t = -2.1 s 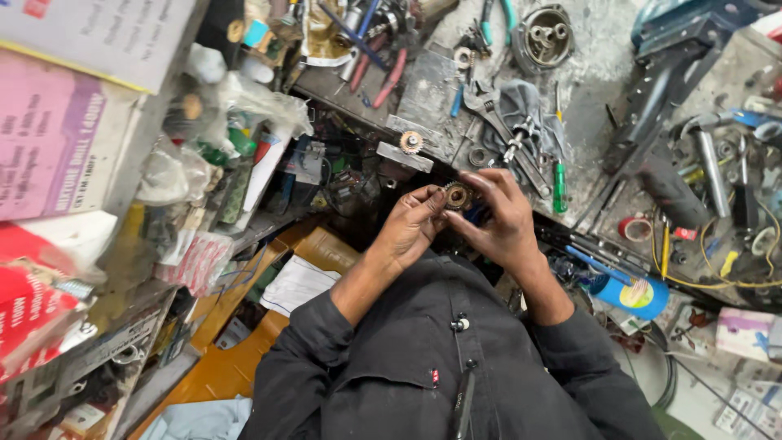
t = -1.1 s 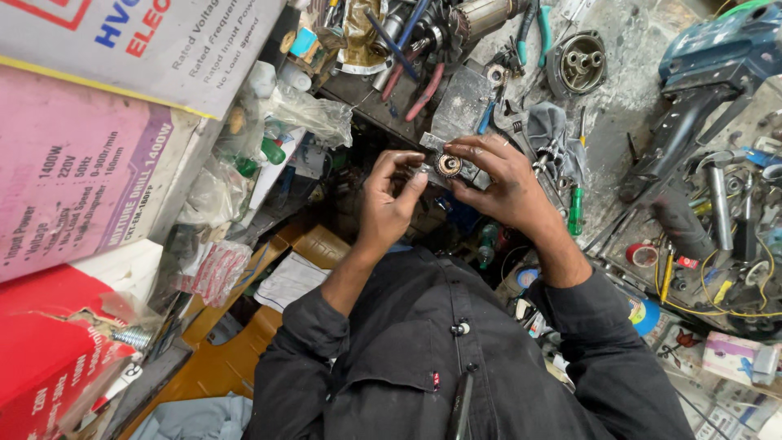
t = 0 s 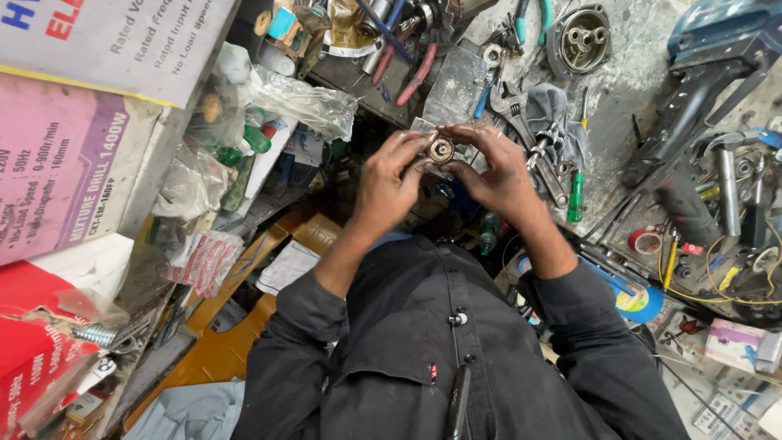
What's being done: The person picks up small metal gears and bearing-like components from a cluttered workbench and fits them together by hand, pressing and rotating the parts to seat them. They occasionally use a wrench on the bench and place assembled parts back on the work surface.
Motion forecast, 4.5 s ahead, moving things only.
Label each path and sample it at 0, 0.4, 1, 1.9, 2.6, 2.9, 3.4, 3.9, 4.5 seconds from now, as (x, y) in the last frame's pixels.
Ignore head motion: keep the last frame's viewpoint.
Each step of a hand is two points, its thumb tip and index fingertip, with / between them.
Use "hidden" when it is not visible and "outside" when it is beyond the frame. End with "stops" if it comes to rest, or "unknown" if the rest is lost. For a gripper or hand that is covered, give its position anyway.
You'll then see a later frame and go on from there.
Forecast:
left hand: (425, 162)/(431, 136) (434, 164)/(433, 126) (447, 175)/(436, 129) (445, 168)/(424, 145) stops
right hand: (446, 167)/(449, 130) (438, 174)/(467, 133) (460, 179)/(480, 138) (468, 178)/(473, 129) (473, 177)/(475, 135) (470, 188)/(475, 157) (533, 201)/(533, 190) (503, 185)/(513, 166) (507, 182)/(518, 173)

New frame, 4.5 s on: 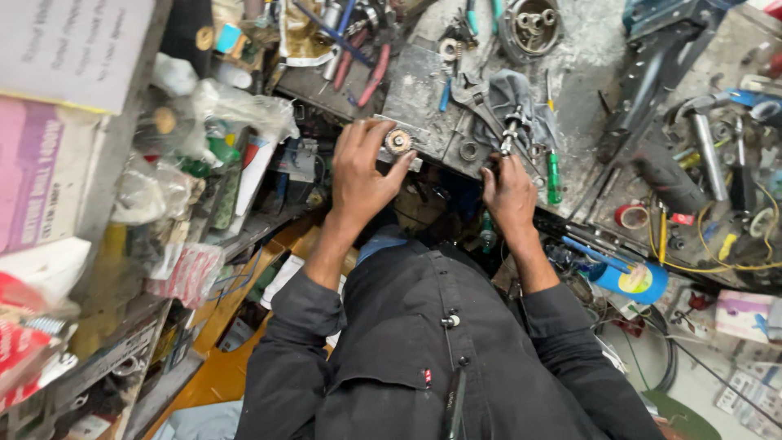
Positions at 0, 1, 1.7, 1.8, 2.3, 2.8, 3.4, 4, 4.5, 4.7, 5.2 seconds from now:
toothed metal gear: (398, 142) (382, 148) (423, 194) (423, 193) (422, 191) (428, 180) (396, 147) (401, 141) stops
small dark metal ring: hidden (508, 173) hidden hidden hidden hidden (483, 178) (465, 183) (462, 176) (449, 152) (437, 139)
left hand: (410, 155)/(393, 124) (395, 164)/(376, 129) (426, 201)/(425, 160) (425, 200)/(425, 158) (427, 196)/(425, 158) (432, 196)/(421, 162) (414, 157)/(383, 136) (421, 146)/(390, 131) (420, 151)/(391, 122) (412, 154)/(392, 116) (411, 153)/(396, 121)
right hand: (483, 170)/(492, 159) (498, 170)/(504, 159) (436, 197)/(432, 178) (435, 196)/(432, 177) (430, 194)/(433, 176) (442, 191)/(449, 187) (484, 190)/(484, 185) (466, 195)/(467, 191) (462, 188)/(464, 184) (450, 165)/(452, 160) (436, 147)/(441, 145)

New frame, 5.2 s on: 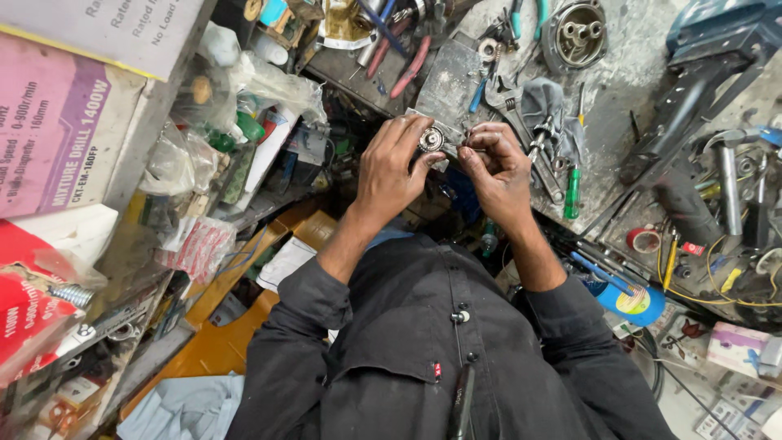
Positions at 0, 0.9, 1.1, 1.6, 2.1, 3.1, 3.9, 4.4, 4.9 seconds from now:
small dark metal ring: (466, 142) (469, 140) (467, 139) (446, 131) (447, 131) (438, 135) (441, 137) (485, 148) (457, 180)
left hand: (439, 154)/(429, 119) (415, 134)/(414, 117) (421, 138)/(419, 123) (426, 133)/(428, 125) (428, 135)/(430, 127) (433, 155)/(430, 115) (434, 157)/(430, 119) (436, 157)/(433, 120) (434, 187)/(434, 163)
right hand: (464, 150)/(468, 149) (485, 128)/(476, 133) (482, 133)/(472, 136) (447, 130)/(448, 137) (443, 127)/(445, 139) (441, 147)/(441, 127) (446, 160)/(444, 123) (486, 161)/(489, 137) (459, 198)/(463, 177)

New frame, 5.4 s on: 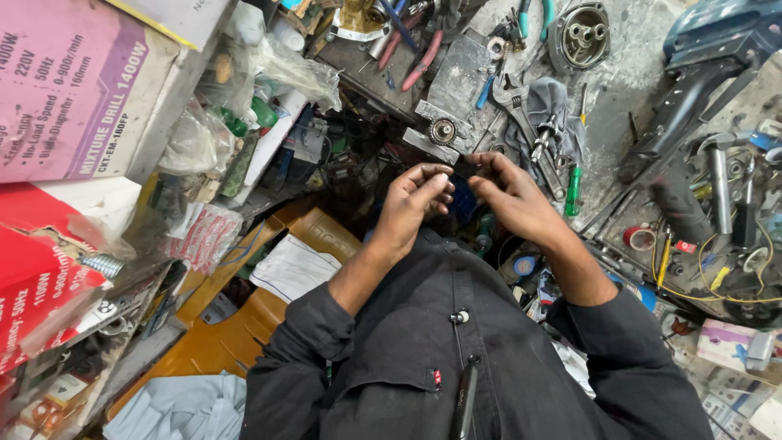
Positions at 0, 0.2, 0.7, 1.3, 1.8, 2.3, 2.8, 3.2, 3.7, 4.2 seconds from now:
small dark metal ring: (467, 169) (470, 179) (471, 181) (470, 172) (479, 171) (483, 173) (475, 153) (446, 130) stops
left hand: (441, 179)/(450, 174) (459, 190)/(461, 174) (462, 189)/(462, 187) (440, 175)/(444, 172) (433, 145)/(434, 146) (433, 127)/(431, 122) (432, 145)/(432, 129) (441, 153)/(435, 117) (446, 144)/(437, 119) (454, 146)/(431, 126)
right hand: (471, 183)/(469, 162) (479, 182)/(476, 155) (482, 182)/(479, 172) (484, 172)/(481, 167) (494, 169)/(491, 164) (497, 172)/(493, 168) (488, 151)/(486, 147) (459, 127)/(455, 123) (457, 121)/(453, 113) (461, 128)/(462, 111)

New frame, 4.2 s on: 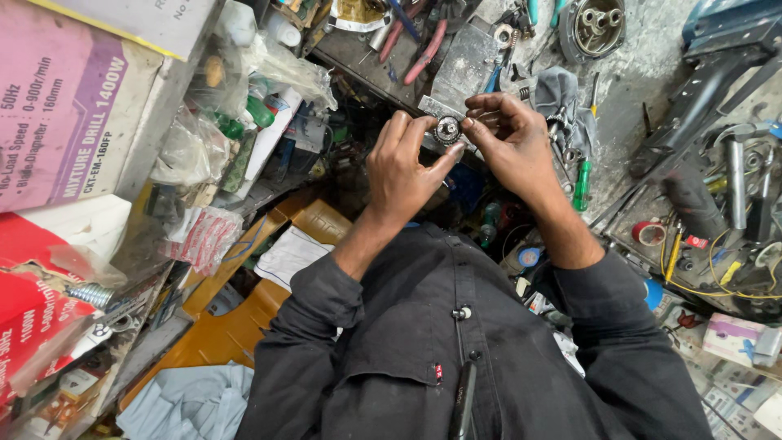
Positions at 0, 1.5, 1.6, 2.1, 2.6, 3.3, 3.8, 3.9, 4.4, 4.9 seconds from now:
left hand: (458, 145)/(434, 124) (393, 151)/(428, 129) (397, 161)/(425, 134) (389, 154)/(401, 132) (410, 158)/(408, 134) (437, 159)/(423, 119) (451, 145)/(449, 108) (446, 145)/(451, 109) stops
right hand: (465, 124)/(467, 106) (440, 178)/(442, 153) (437, 183)/(441, 159) (454, 143)/(450, 120) (453, 143)/(452, 118) (460, 137)/(464, 115) (572, 167)/(577, 161) (579, 172)/(584, 168) (571, 181)/(576, 172) (580, 190)/(590, 183)

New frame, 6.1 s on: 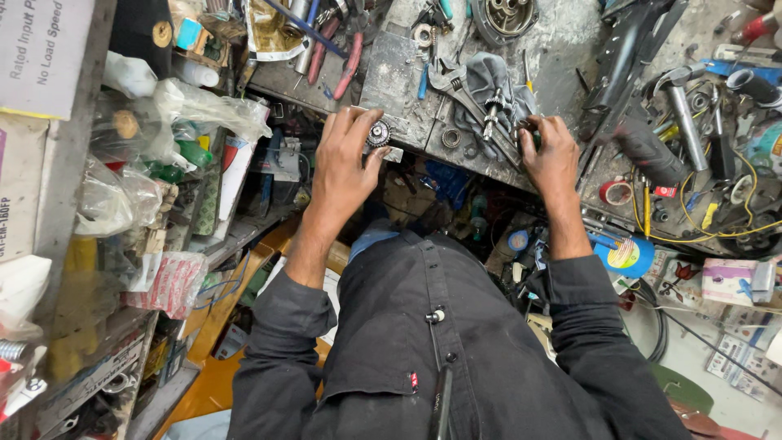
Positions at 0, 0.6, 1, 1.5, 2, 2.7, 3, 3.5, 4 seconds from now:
flat black washer: hidden hidden (476, 157) (469, 172) (421, 189) (388, 128) stops
left hand: (384, 151)/(379, 111) (386, 152)/(367, 109) (376, 160)/(357, 123) (374, 163)/(355, 133) (418, 194)/(419, 179) (383, 153)/(360, 114) (382, 147)/(368, 116) (378, 152)/(367, 129) (371, 149)/(370, 128)
right hand: (523, 130)/(530, 117) (464, 169)/(473, 143) (480, 159)/(482, 153) (477, 173)/(470, 171) (433, 197)/(434, 186) (404, 131)/(404, 122) stops

